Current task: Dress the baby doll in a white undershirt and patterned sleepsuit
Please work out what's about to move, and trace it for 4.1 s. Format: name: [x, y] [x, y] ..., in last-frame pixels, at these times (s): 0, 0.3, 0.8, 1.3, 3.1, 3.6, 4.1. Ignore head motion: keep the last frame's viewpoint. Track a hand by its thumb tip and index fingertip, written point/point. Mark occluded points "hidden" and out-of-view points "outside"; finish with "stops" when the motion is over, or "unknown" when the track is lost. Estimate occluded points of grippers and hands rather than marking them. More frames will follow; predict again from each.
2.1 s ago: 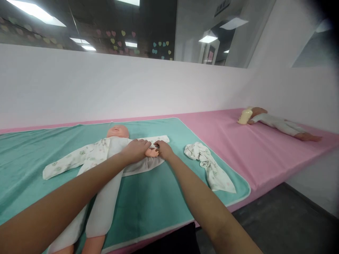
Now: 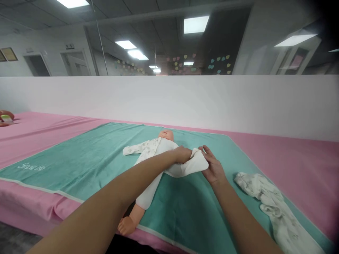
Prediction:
baby doll with white cloth body: [161, 150] [160, 150] [154, 164] [151, 178] [151, 164] stops
white patterned baby shirt: [181, 165] [181, 165] [175, 163] [171, 168] [160, 160] stops
left hand: [189, 161]/[189, 161] [193, 158]/[192, 154] [178, 156]/[177, 155] [164, 164]/[168, 167] outside unknown
right hand: [203, 154]/[204, 147] [194, 158]/[194, 150] [189, 160]/[188, 158] [177, 172]/[175, 171] unknown

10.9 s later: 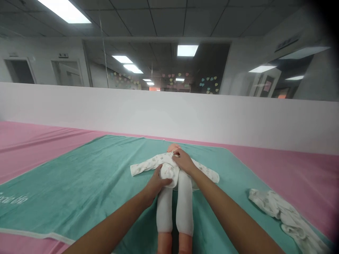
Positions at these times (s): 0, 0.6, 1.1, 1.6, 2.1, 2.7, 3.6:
baby doll with white cloth body: [176, 183] [173, 181] [174, 183] [174, 185] [180, 184] [185, 186] [185, 186]
white patterned baby shirt: [171, 169] [173, 166] [175, 167] [174, 166] [180, 169] stops
white patterned baby pants: [285, 219] [285, 219] [285, 219] [285, 219] [299, 228] [230, 215] outside
left hand: [172, 179]/[163, 165] [162, 170]/[162, 167] [165, 172]/[164, 169] [171, 181]/[172, 176] [176, 184]/[178, 176] [174, 187]/[172, 180] outside
right hand: [175, 157]/[175, 155] [193, 175]/[190, 173] [181, 190]/[173, 185] [182, 187]/[178, 176] [262, 208]/[253, 196] [256, 202]/[246, 194] outside

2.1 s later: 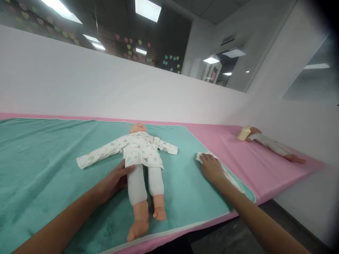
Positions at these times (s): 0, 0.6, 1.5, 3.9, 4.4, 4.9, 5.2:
white patterned baby pants: [221, 169] [185, 177] [240, 230] outside outside outside outside
left hand: [137, 164]/[141, 156] [134, 168]/[132, 162] [176, 237]/[181, 234] outside/[160, 250] outside/[157, 251] outside/[165, 247] outside
right hand: [204, 164]/[200, 157] [204, 161]/[198, 156] [258, 186]/[262, 175] outside outside unknown

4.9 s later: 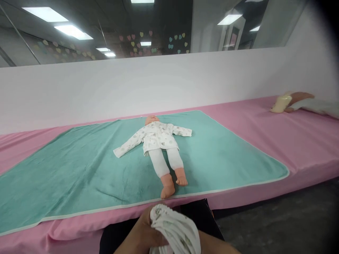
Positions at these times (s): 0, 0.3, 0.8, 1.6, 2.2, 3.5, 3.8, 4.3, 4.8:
white patterned baby pants: [176, 229] [185, 217] [181, 194] [175, 182] [165, 179] [161, 170] [156, 167] [163, 170] [163, 169]
left hand: [175, 208]/[177, 200] [179, 215]/[181, 210] [180, 178]/[183, 170] [168, 156]/[166, 156] [153, 160]/[153, 152] [164, 157]/[164, 159] [154, 137]/[157, 138] [152, 141]/[159, 142] [158, 155]/[160, 147]

